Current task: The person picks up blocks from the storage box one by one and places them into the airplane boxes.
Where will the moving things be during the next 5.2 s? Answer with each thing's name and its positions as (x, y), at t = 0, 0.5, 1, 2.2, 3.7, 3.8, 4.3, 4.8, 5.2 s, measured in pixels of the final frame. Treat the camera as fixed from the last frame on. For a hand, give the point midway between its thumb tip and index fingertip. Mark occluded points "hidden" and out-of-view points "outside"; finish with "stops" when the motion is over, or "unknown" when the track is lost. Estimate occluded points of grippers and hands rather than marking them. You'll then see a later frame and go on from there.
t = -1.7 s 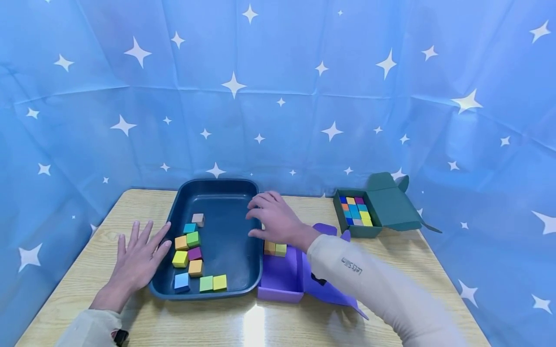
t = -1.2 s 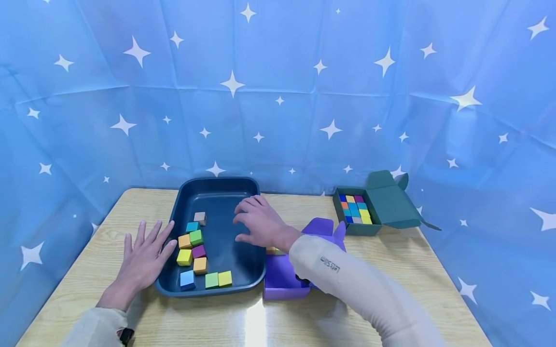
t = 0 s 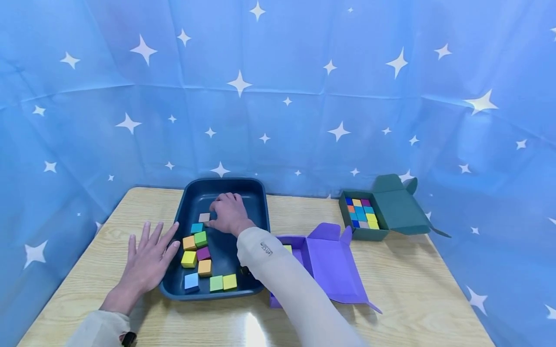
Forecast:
gray-beige block: (204, 219) (204, 218) (205, 218) (262, 206) (294, 246) (295, 248) stops
right hand: (214, 218) (212, 217) (212, 217) (270, 206) (303, 247) (304, 248) (306, 251) stops

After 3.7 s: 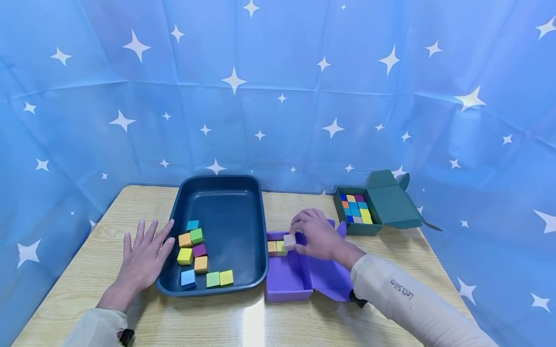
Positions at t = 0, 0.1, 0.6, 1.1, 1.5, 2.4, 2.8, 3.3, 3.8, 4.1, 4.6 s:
right hand: (298, 243) (299, 244) (301, 246) (302, 251) (301, 249) (271, 225) (238, 235) (210, 223) (202, 222) (198, 224) (196, 223)

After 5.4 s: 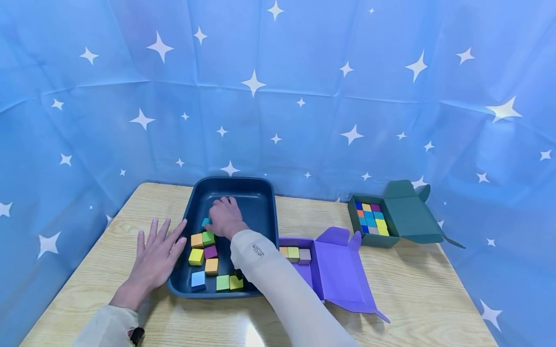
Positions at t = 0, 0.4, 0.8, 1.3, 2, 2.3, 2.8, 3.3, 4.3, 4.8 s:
teal block: (206, 223) (215, 212) (234, 205) (274, 207) (295, 243) (290, 255) (285, 263) stops
right hand: (214, 224) (224, 214) (243, 207) (281, 207) (302, 246) (298, 257) (292, 265) (290, 265) (293, 264) (269, 247)

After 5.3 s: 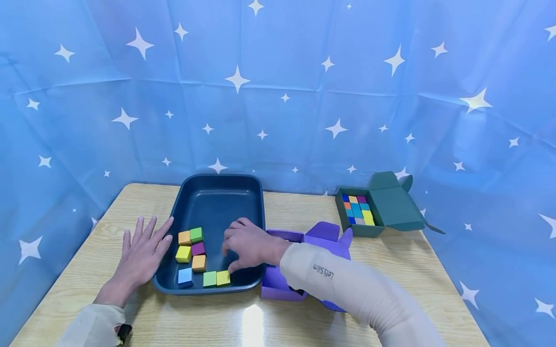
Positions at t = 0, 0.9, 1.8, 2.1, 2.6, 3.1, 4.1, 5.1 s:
yellow block: (223, 278) (223, 278) (249, 241) (277, 230) (288, 250) (285, 257) stops
right hand: (232, 265) (231, 282) (258, 240) (284, 232) (295, 253) (292, 258) (291, 259) (223, 272)

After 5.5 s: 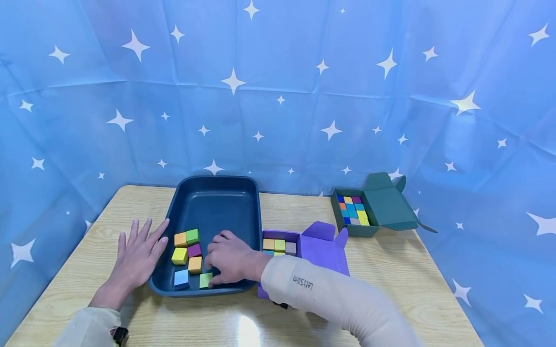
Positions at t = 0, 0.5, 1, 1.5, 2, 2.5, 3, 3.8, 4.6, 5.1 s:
light green block: (206, 280) (206, 280) (211, 269) (231, 254) (274, 234) (290, 250) (292, 258) (294, 259) (310, 258) (314, 258)
purple cardboard box: (301, 266) (301, 266) (301, 266) (301, 266) (301, 266) (301, 266) (301, 266) (305, 272) (322, 272) (326, 268)
right hand: (214, 281) (213, 284) (218, 273) (239, 254) (280, 236) (297, 251) (299, 259) (300, 260) (315, 260) (317, 251)

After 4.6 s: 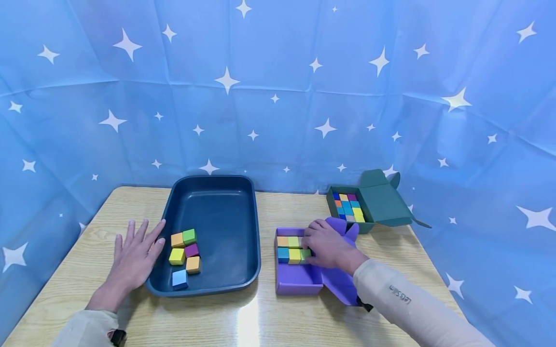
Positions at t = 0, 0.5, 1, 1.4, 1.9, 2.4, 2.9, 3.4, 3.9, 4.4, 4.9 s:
orange block: (193, 264) (193, 264) (193, 264) (193, 264) (192, 263) (192, 263) (194, 254) (231, 232) (273, 225) (292, 239) (289, 257)
right hand: (311, 257) (313, 248) (261, 233) (208, 253) (198, 265) (197, 266) (199, 255) (237, 233) (277, 226) (297, 242) (294, 259)

